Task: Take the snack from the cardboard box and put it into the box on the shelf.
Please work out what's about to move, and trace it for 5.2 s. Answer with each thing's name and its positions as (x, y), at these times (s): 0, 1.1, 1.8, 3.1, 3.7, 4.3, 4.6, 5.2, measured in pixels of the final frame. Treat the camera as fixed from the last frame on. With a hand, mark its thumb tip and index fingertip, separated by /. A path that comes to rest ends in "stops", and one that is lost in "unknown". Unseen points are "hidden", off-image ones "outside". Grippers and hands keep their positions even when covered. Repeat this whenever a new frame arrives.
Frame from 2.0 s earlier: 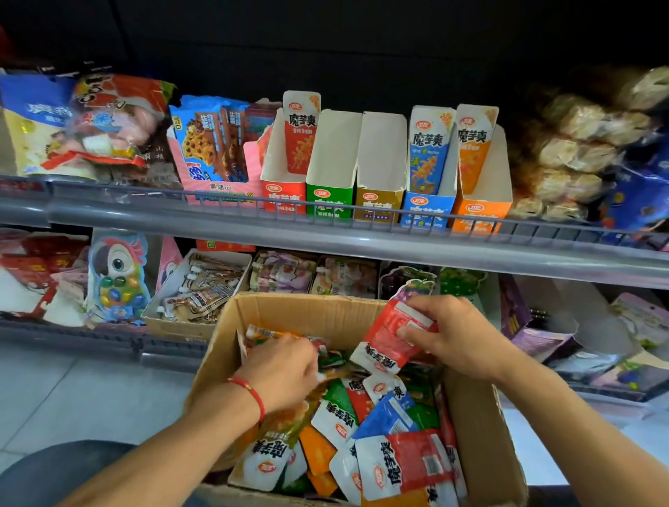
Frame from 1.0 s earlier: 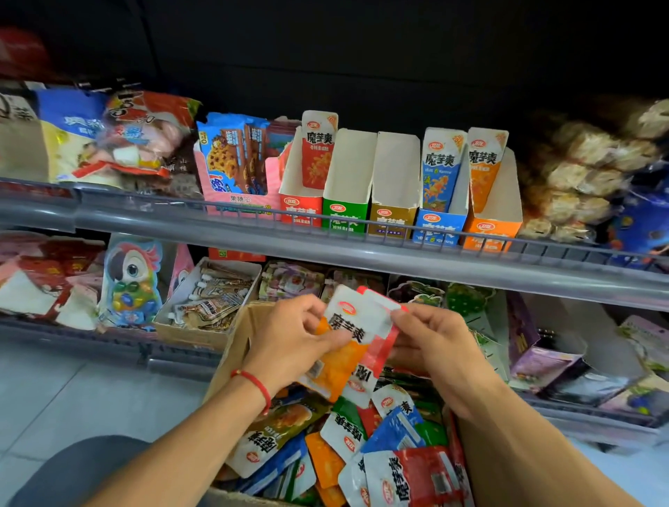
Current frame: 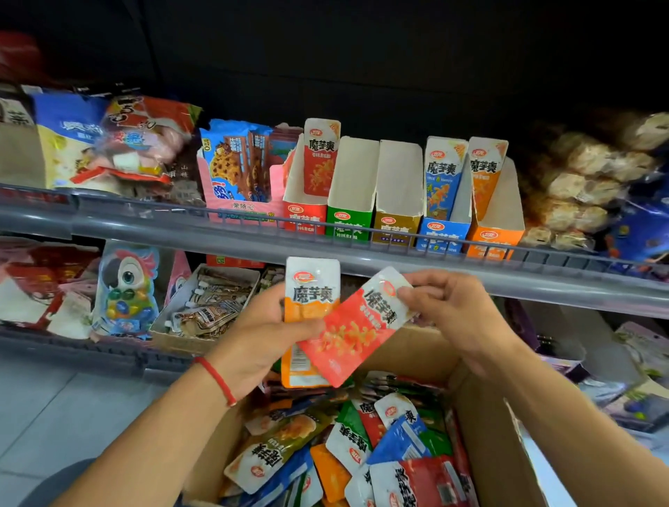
red snack packet: (355, 326) (320, 160) stops
orange snack packet: (308, 319) (244, 262) (320, 268) (499, 197) (492, 185) (485, 179) stops
left hand: (319, 329)/(322, 297) (243, 259)/(240, 236) (307, 274)/(306, 246) (342, 302)/(352, 287) (342, 305)/(350, 289) (341, 306)/(352, 290) (341, 307)/(352, 292) (334, 355)/(350, 350)
right hand: (403, 291)/(397, 288) (322, 128)/(325, 118) (321, 234)/(323, 226) (503, 159)/(506, 170) (487, 148)/(489, 144) (487, 146)/(489, 134) (491, 147)/(493, 133) (388, 362)/(387, 354)

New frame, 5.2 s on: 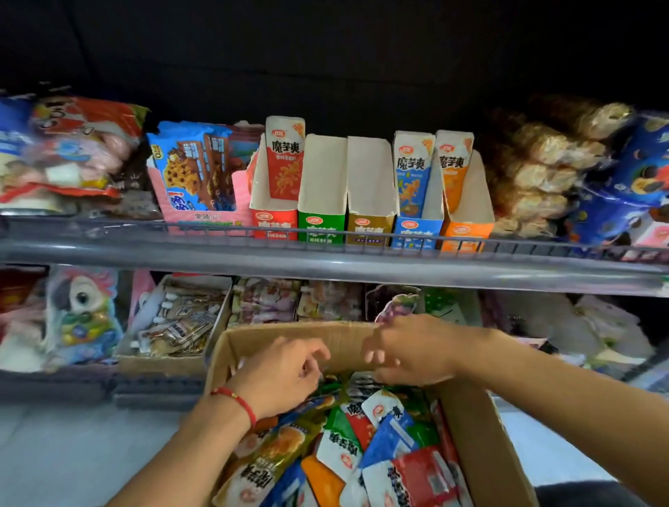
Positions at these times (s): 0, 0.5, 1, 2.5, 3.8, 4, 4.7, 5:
green snack packet: hidden hidden (363, 371) (324, 350) (300, 285) (299, 284) (299, 279) (316, 196)
red snack packet: hidden hidden hidden (299, 320) (280, 266) (280, 264) (273, 258) (263, 269)
gold snack packet: hidden hidden (407, 392) (412, 351) (355, 151) (356, 155) (288, 124) (288, 124)
left hand: (318, 365)/(333, 358) (312, 373)/(326, 365) (327, 358)/(313, 325) (314, 347)/(308, 320) (293, 297)/(293, 267) (294, 294)/(294, 265) (288, 292)/(283, 264) (271, 281)/(262, 257)
right hand: (372, 367)/(371, 358) (395, 383)/(381, 371) (385, 357)/(391, 355) (405, 316)/(409, 322) (375, 130)/(381, 121) (376, 133)/(379, 126) (323, 239)/(330, 236) (357, 156)/(355, 155)

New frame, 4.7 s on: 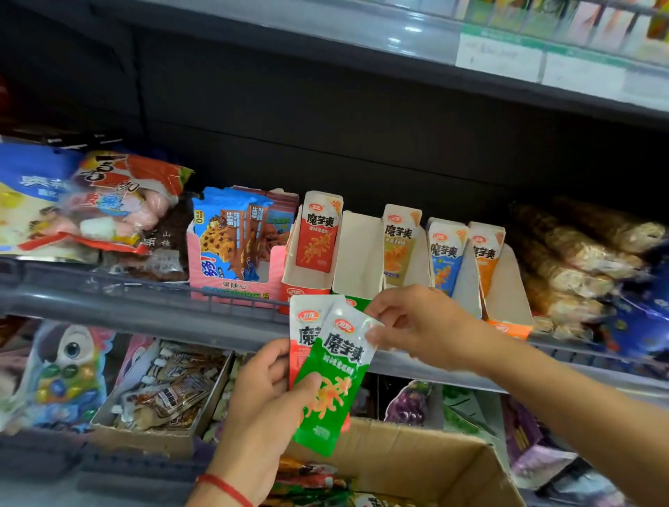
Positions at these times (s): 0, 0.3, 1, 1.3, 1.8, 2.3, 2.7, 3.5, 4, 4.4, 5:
green snack packet: (337, 378) (363, 287) (356, 231) (355, 240) (345, 247) stops
red snack packet: (305, 345) (295, 360) (281, 349) (286, 348) (288, 345) (354, 216) (315, 232) (317, 233) (309, 256) (302, 278) (304, 278)
left hand: (317, 388)/(315, 354) (302, 375)/(296, 346) (290, 361)/(284, 335) (292, 362)/(286, 335) (283, 354)/(291, 330) (291, 354)/(287, 318) (273, 336)/(268, 308) (279, 348)/(281, 321) (297, 392)/(307, 370) (294, 391)/(301, 364) (290, 380)/(294, 354)
right hand: (363, 331)/(367, 326) (406, 250)/(405, 248) (376, 199)/(372, 195) (374, 206)/(375, 204) (320, 241)/(326, 252) (364, 190)/(370, 167) (322, 203)/(317, 196) (330, 194)/(329, 192) (334, 272)/(327, 252) (309, 280)/(309, 281) (312, 286)/(310, 279)

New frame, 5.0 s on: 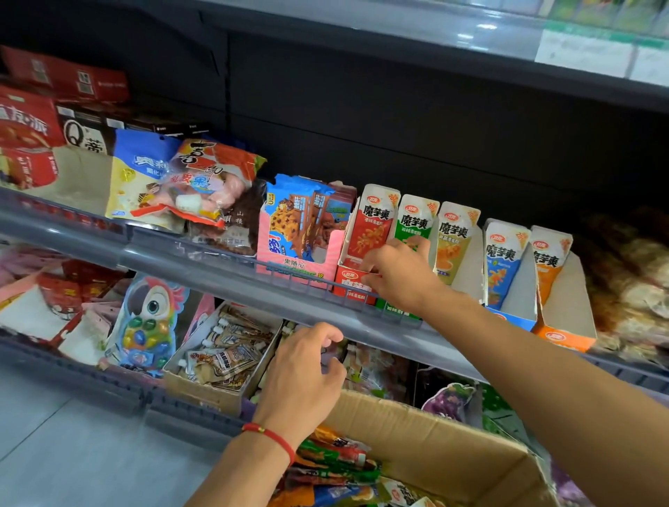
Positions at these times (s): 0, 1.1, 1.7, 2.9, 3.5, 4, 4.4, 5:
red snack packet: (358, 263) (365, 246) (372, 236) (372, 227) stops
gold snack packet: hidden hidden hidden hidden hidden hidden (384, 478) (425, 445)
left hand: (338, 351)/(344, 329) (342, 341)/(348, 317) (345, 345)/(351, 320) (350, 336)/(353, 309) (338, 383)/(347, 360) (348, 455)/(359, 439) (378, 463)/(377, 424) (401, 441)/(400, 419)
right hand: (364, 272)/(362, 266) (365, 239)/(368, 238) (379, 203)/(384, 198) (381, 196)/(383, 180) (386, 353)/(380, 349) (381, 478)/(365, 455) (422, 446)/(422, 452) (450, 489)/(444, 428)

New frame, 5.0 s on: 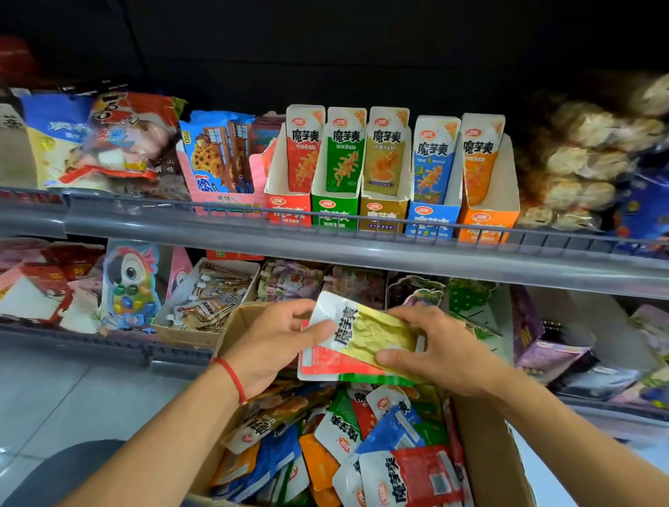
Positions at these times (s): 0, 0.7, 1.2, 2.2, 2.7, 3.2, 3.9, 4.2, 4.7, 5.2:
gold snack packet: (366, 333) (349, 312) (384, 275) (388, 154) (377, 149) stops
red snack packet: (337, 362) (326, 328) (339, 320) (328, 293) (330, 283) (325, 282) (307, 105) (304, 141) (309, 151) (303, 150)
green snack packet: (371, 378) (351, 353) (336, 357) (327, 324) (328, 315) (323, 321) (280, 282) (271, 269) (272, 263) (303, 267)
left hand: (334, 329)/(336, 315) (326, 319)/(327, 298) (313, 316)/(318, 293) (299, 290)/(303, 270) (297, 279)/(300, 260) (288, 284)/(284, 260) (247, 257)/(246, 243) (234, 244)/(233, 235) (235, 240)/(234, 231) (261, 246)/(258, 238)
right hand: (376, 358)/(378, 315) (363, 337)/(353, 306) (380, 266)/(386, 242) (388, 126)/(395, 112) (346, 147)/(349, 141) (374, 280)/(350, 248) (312, 64)/(329, 81) (295, 102)/(317, 99) (304, 115)/(309, 101) (300, 267)/(305, 248)

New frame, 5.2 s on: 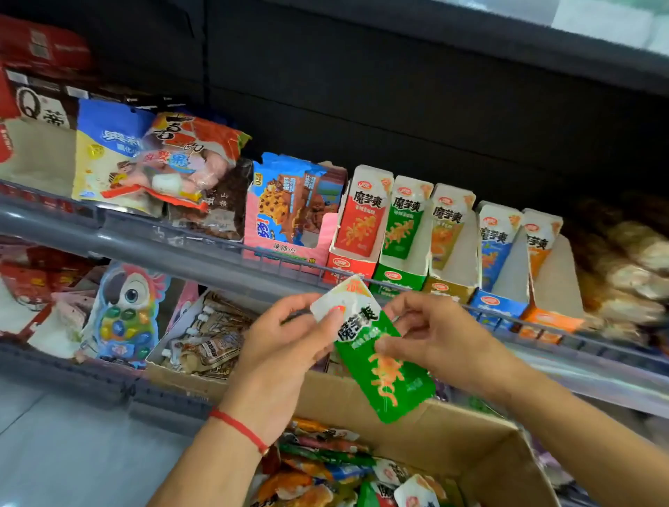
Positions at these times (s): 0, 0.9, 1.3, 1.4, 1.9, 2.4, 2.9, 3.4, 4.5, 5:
green snack packet: (372, 348) (419, 203) (405, 222) stops
green snack packet: hidden hidden hidden hidden hidden hidden hidden hidden (405, 453) (374, 459)
red snack packet: hidden hidden hidden hidden hidden hidden hidden hidden (458, 452) (427, 460)
left hand: (342, 322)/(331, 309) (332, 335)/(344, 310) (337, 337)/(343, 310) (334, 336)/(341, 309) (346, 365)/(353, 340) (330, 420)/(340, 397) (327, 410)/(339, 392) (325, 407)/(337, 390) (404, 429)/(397, 414) (399, 441)/(399, 414)
right hand: (374, 350)/(381, 328) (440, 168)/(441, 164) (414, 190)/(418, 184) (413, 189)/(419, 184) (392, 235)/(396, 236) (365, 464)/(358, 429) (366, 451)/(352, 437) (372, 452)/(369, 450) (481, 478)/(480, 480) (463, 473)/(449, 450)

